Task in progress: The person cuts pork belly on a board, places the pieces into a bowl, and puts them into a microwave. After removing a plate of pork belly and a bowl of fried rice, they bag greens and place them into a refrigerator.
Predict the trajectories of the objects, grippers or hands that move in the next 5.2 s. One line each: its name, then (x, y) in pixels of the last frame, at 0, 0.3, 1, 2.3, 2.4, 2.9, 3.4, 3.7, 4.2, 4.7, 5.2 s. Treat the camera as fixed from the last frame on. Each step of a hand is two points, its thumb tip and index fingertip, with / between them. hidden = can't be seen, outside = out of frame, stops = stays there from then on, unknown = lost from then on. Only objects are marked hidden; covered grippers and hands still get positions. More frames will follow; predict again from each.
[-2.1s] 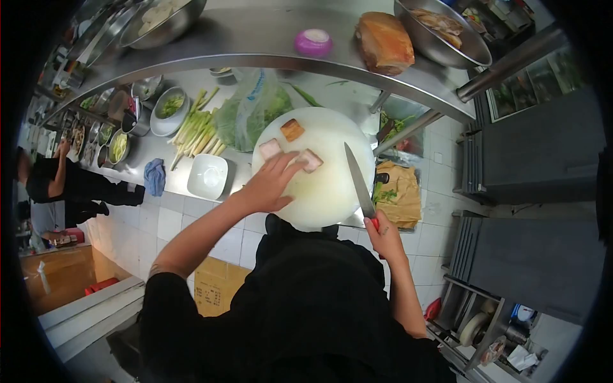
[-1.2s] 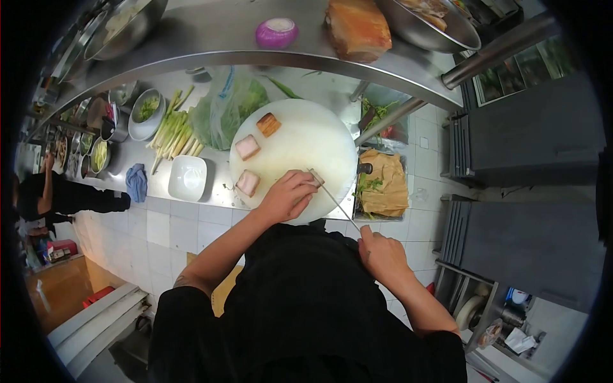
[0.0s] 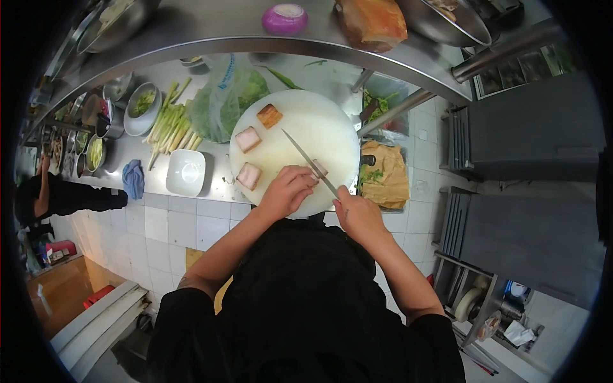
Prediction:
red-handled knife: (312, 167) (333, 202) (348, 169) (331, 194) (332, 200) (304, 169) (302, 175) (308, 183) (301, 172) (320, 169) (317, 173)
pork belly piece: (318, 169) (314, 172) (314, 173) (325, 146) stops
pork belly piece: (249, 176) (249, 176) (249, 176) (308, 181) (308, 180) (307, 177) stops
left hand: (310, 190)/(313, 185) (308, 191)/(309, 188) (304, 189)/(315, 159) (307, 196)/(305, 182) (306, 195)/(306, 187) (305, 195)/(306, 188) (301, 197)/(302, 192) (298, 198)/(299, 193) (297, 197)/(298, 190) (298, 195)/(305, 184) (297, 197)/(302, 183)
right hand: (337, 203)/(344, 199) (358, 241)/(365, 237) (356, 212)/(365, 210) (357, 233)/(362, 228) (358, 237)/(364, 232) (331, 203)/(337, 198) (327, 211)/(333, 207) (335, 220)/(342, 215) (327, 206)/(334, 203) (339, 208)/(347, 206) (337, 212)/(345, 211)

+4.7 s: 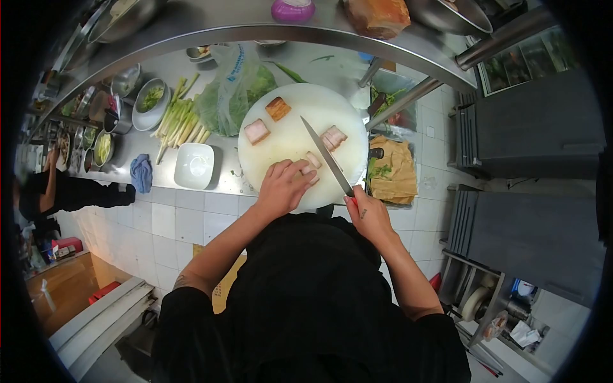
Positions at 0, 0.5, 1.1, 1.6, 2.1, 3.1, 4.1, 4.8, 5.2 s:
red-handled knife: (329, 160) (325, 164) (305, 167) (304, 165) (319, 162) (328, 194) (351, 168) (362, 174) (352, 174)
left hand: (306, 186)/(314, 175) (305, 188)/(311, 174) (300, 189)/(294, 173) (301, 187)/(312, 165) (302, 187)/(297, 160) (305, 185)/(307, 180) (319, 178)/(311, 149) (308, 178)/(331, 159) (261, 149)/(260, 128)
right hand: (347, 199)/(355, 197) (345, 203)/(353, 202) (331, 203)/(339, 201) (332, 197)/(339, 194) (338, 200)/(346, 196) (355, 229)/(362, 225) (357, 207)/(364, 208) (370, 216)/(379, 217) (362, 216)/(372, 217)

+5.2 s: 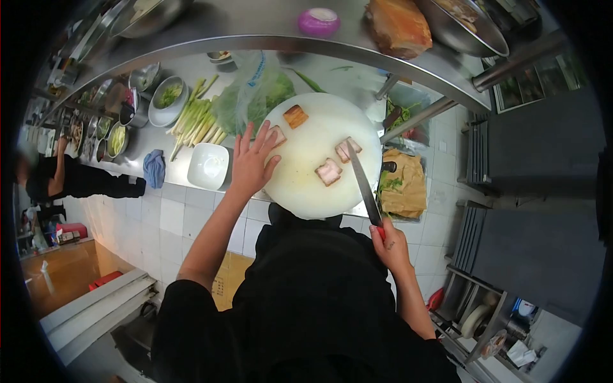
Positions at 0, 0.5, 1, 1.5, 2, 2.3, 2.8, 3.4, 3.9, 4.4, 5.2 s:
red-handled knife: (364, 187) (354, 183) (358, 181) (369, 186) (367, 183) (362, 183) (360, 182) (351, 179) stops
left hand: (277, 156)/(277, 135) (271, 156)/(273, 140) (301, 126)/(296, 106) (294, 112)/(290, 98) (292, 109)/(286, 100) (292, 110)/(286, 99) (301, 117)/(298, 109) (279, 153)/(272, 135) (268, 138)/(263, 132) (271, 134)/(259, 125) (267, 141)/(255, 127)
right hand: (372, 228)/(381, 230) (366, 225)/(375, 226) (367, 224)/(376, 225) (373, 227)/(381, 228) (372, 224)/(380, 225) (369, 224)/(377, 225) (367, 224)/(375, 226) (361, 222)/(370, 222) stops

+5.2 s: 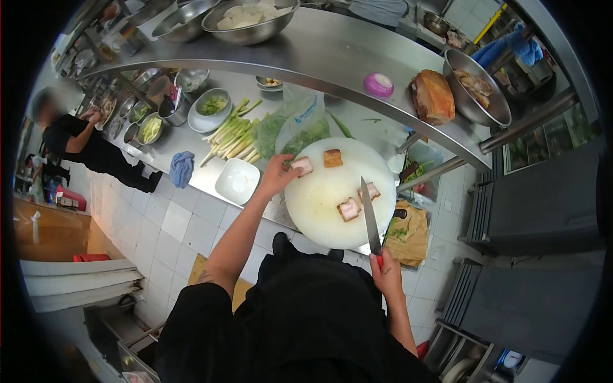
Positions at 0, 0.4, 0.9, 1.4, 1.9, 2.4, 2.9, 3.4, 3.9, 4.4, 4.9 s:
red-handled knife: (370, 218) (371, 220) (378, 222) (393, 227) (394, 227) (391, 227) (379, 225) (335, 220) stops
left hand: (300, 171)/(291, 157) (297, 173)/(288, 159) (291, 170)/(290, 158) (348, 236)/(357, 209) (354, 232)/(358, 201) (360, 218)/(358, 185) (304, 167)/(300, 149) (296, 178)/(303, 161) (288, 178)/(288, 172) (289, 180)/(290, 176) (301, 176)/(302, 164)
right hand: (373, 255)/(378, 257) (373, 256)/(380, 257) (378, 256)/(384, 258) (389, 260)/(395, 263) (390, 261)/(396, 266) (387, 260)/(392, 262) (377, 261)/(384, 263) (332, 257)/(340, 259) (342, 258)/(349, 254) (340, 261)/(348, 260) (340, 258)/(347, 255)

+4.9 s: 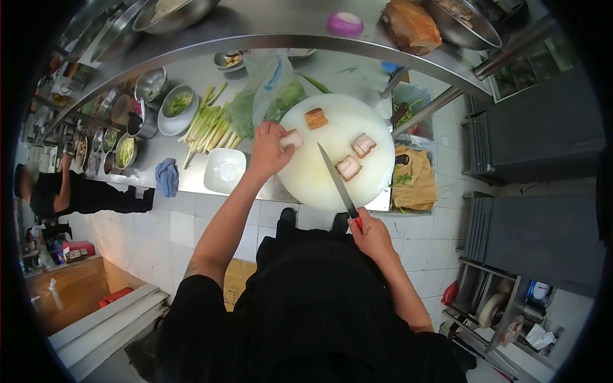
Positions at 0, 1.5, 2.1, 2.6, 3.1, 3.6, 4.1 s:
red-handled knife: (339, 183) (323, 174) (338, 201) (314, 165) (320, 165) (379, 174) (378, 174)
pork belly piece: (290, 140) (318, 175) (318, 172) (317, 176) (315, 177) (326, 173) (319, 176)
left hand: (287, 146)/(284, 133) (314, 194)/(315, 187) (313, 193)/(315, 187) (314, 193)/(314, 187) (312, 196)/(311, 189) (336, 185)/(343, 169) (329, 180)/(325, 171)
right hand: (351, 221)/(358, 216) (345, 211)/(352, 209) (359, 238)/(367, 237) (333, 203)/(341, 202) (337, 205)/(347, 205) (379, 217)/(384, 219) (377, 215)/(384, 218)

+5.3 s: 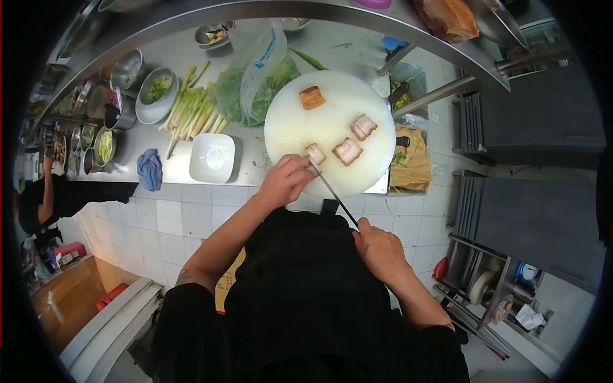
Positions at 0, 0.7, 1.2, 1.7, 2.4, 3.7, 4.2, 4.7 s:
red-handled knife: (334, 194) (314, 166) (341, 154) (367, 166) (392, 175) (341, 198) (300, 154) (333, 195)
pork belly piece: (314, 155) (314, 158) (314, 160) (316, 158) (330, 136) (325, 134) stops
pork belly piece with browned skin: (311, 98) (311, 98) (311, 98) (311, 98) (311, 98) (313, 167) stops
left hand: (307, 181)/(311, 176) (307, 183)/(306, 176) (315, 184)/(311, 162) (320, 175)/(315, 144) (314, 138)/(339, 128) (309, 186)/(314, 178) (309, 187)/(311, 180) (306, 186)/(308, 181)
right hand: (357, 235)/(365, 232) (336, 205)/(344, 205) (349, 199)/(357, 199) (369, 211)/(375, 210) (390, 217)/(395, 220) (365, 233)/(373, 231) (330, 189)/(336, 186) (360, 231)/(368, 228)

